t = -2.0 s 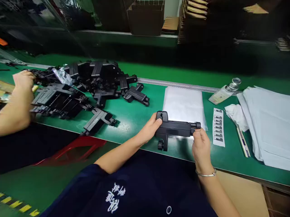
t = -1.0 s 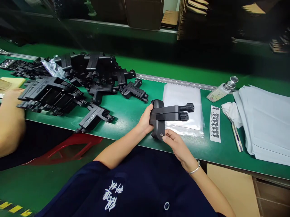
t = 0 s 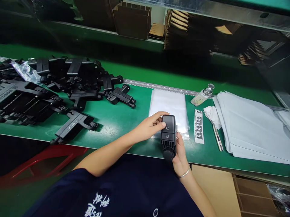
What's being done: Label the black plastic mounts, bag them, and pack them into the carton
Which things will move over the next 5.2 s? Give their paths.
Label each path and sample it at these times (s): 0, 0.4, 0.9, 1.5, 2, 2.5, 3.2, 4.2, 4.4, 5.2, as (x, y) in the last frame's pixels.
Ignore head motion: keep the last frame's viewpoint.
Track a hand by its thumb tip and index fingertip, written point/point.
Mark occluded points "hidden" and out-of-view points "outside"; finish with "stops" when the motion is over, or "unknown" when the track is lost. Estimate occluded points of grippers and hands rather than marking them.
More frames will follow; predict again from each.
black plastic mount: (169, 135) (170, 132) (159, 134) (148, 134) (138, 123) (140, 124) (140, 124) (140, 124) (147, 125) (142, 128)
small barcode sticker: hidden hidden hidden hidden hidden hidden hidden (203, 137) (206, 133) (144, 129)
left hand: (166, 125)/(169, 115) (153, 141)/(155, 115) (142, 126)/(150, 126) (147, 121)/(150, 126) (135, 115)/(134, 108) (183, 141)/(187, 138) (199, 144)/(201, 133) (189, 146)/(196, 137) (153, 119)/(157, 115) (136, 128)/(142, 121)
right hand: (174, 132)/(163, 126) (179, 142)/(177, 130) (172, 137)/(171, 133) (149, 147)/(156, 137) (201, 134)/(202, 137) (205, 140)/(205, 144) (206, 143)/(203, 146) (209, 138)/(205, 137) (208, 137)/(205, 136) (148, 126)/(147, 130)

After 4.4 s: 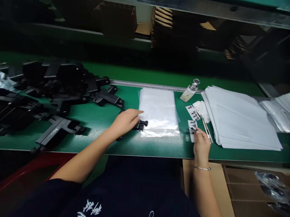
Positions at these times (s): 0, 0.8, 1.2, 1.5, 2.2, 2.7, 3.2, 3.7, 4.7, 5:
black plastic mount: (135, 124) (130, 128) (130, 128) (130, 128) (127, 128) (127, 128) (127, 129) (129, 128) (130, 125) (162, 130)
small barcode sticker: (194, 128) (132, 128) (135, 113) (141, 110) (130, 128) (130, 128) (130, 128) (131, 128) (131, 129) hidden
left hand: (140, 118)/(145, 114) (124, 128)/(130, 121) (124, 128)/(130, 121) (124, 128)/(129, 121) (123, 128)/(128, 119) (123, 128)/(128, 119) (123, 128)/(128, 119) (123, 133)/(130, 130) (123, 125)/(127, 112) (152, 120)/(156, 110)
right hand: (197, 131)/(195, 130) (136, 125)/(135, 129) (133, 128)/(139, 117) (137, 126)/(143, 114) (134, 124)/(135, 129) (133, 125)/(135, 129) (133, 125)/(135, 129) (138, 121)/(139, 124) (141, 134)/(145, 119) (162, 143)/(165, 130)

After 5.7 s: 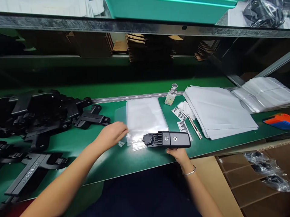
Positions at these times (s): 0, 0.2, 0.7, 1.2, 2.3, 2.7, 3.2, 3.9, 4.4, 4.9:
black plastic mount: (168, 140) (169, 140) (157, 133) (153, 136) (140, 160) (135, 152) (138, 150) (141, 165) (138, 143) (142, 139)
small barcode sticker: hidden hidden (162, 134) hidden (144, 162) (136, 154) (139, 151) (143, 164) (139, 142) (143, 139)
clear plastic bag: (127, 122) (124, 134) (121, 127) (120, 129) (122, 123) (119, 123) (116, 128) (109, 137) (108, 137) (98, 140)
left hand: (128, 130)/(126, 133) (124, 163)/(131, 151) (125, 146)/(127, 145) (118, 142)/(120, 144) (130, 137)/(128, 141) (125, 139)/(126, 142) (125, 152)/(126, 155) (124, 152)/(124, 158) (112, 159)/(109, 167) (121, 152)/(123, 155)
right hand: (164, 151)/(165, 139) (166, 151)/(167, 140) (163, 146)/(157, 144) (161, 145)/(150, 145) (151, 166)/(149, 163) (143, 158)/(146, 158) (147, 153)/(150, 154) (153, 162)/(155, 165) (145, 147)/(146, 153) (147, 145)/(148, 147)

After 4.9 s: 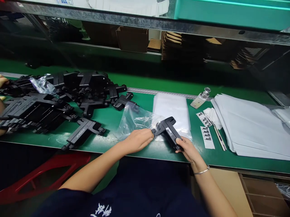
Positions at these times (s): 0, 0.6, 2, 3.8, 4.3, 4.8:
black plastic mount: (168, 131) (160, 130) (162, 141) hidden hidden hidden
black plastic mount: hidden hidden hidden hidden (40, 103) (145, 126)
small barcode sticker: (169, 131) (158, 132) hidden hidden hidden hidden
clear plastic bag: (136, 121) (142, 122) (164, 137) hidden hidden hidden
left hand: (153, 136)/(152, 140) (150, 140)/(148, 145) (159, 143)/(163, 129) (117, 119)/(119, 113) (42, 104)/(34, 100) (152, 131)/(156, 121)
right hand: (174, 138)/(171, 141) (163, 139)/(163, 137) (165, 121)/(164, 121) unknown

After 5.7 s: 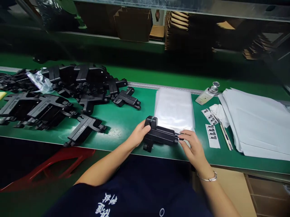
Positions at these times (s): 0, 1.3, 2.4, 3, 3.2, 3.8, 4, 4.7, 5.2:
black plastic mount: (159, 134) (155, 134) (155, 133) (159, 131) (160, 129) (150, 120) (151, 120) (169, 131) (168, 134)
left hand: (151, 126)/(154, 123) (144, 129)/(148, 121) (147, 122)/(149, 120) (147, 120)/(150, 119) (147, 119)/(151, 119) (138, 110)/(145, 116) (139, 109)/(146, 116) (161, 136)/(161, 112) (161, 133)/(163, 114)
right hand: (180, 140)/(179, 134) (177, 141)/(177, 130) (176, 134)/(173, 134) (174, 133)/(173, 129) (176, 130)/(173, 131) (151, 142)/(152, 142) (146, 142)/(149, 147) (180, 127)/(170, 128) (181, 132)/(175, 128)

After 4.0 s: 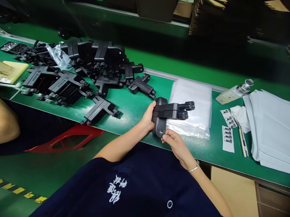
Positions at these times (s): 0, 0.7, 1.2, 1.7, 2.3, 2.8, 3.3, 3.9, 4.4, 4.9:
black plastic mount: (167, 112) (185, 127) (184, 130) (179, 128) (165, 127) (154, 115) (158, 115) stops
white barcode label sheet: (228, 139) (228, 139) (228, 139) (228, 139) (228, 139) (225, 139) (214, 139) (221, 139) (220, 143) (223, 140)
small barcode sticker: hidden hidden hidden hidden hidden hidden hidden hidden (229, 147) (228, 135)
left hand: (156, 99)/(162, 107) (181, 131)/(182, 105) (181, 128)/(185, 108) (166, 119)/(172, 114) (166, 110)/(173, 115) (153, 105)/(150, 97) (207, 143)/(209, 142) (225, 146)/(224, 132) (228, 145)/(224, 141) (182, 112)/(184, 109)
right hand: (161, 134)/(163, 139) (199, 125)/(186, 124) (198, 131)/(191, 125) (201, 137)/(196, 129) (168, 141)/(176, 131) (227, 142)/(232, 145) (220, 143)/(222, 146) (232, 145)/(224, 147) (232, 151)/(229, 150) (233, 139)/(230, 137)

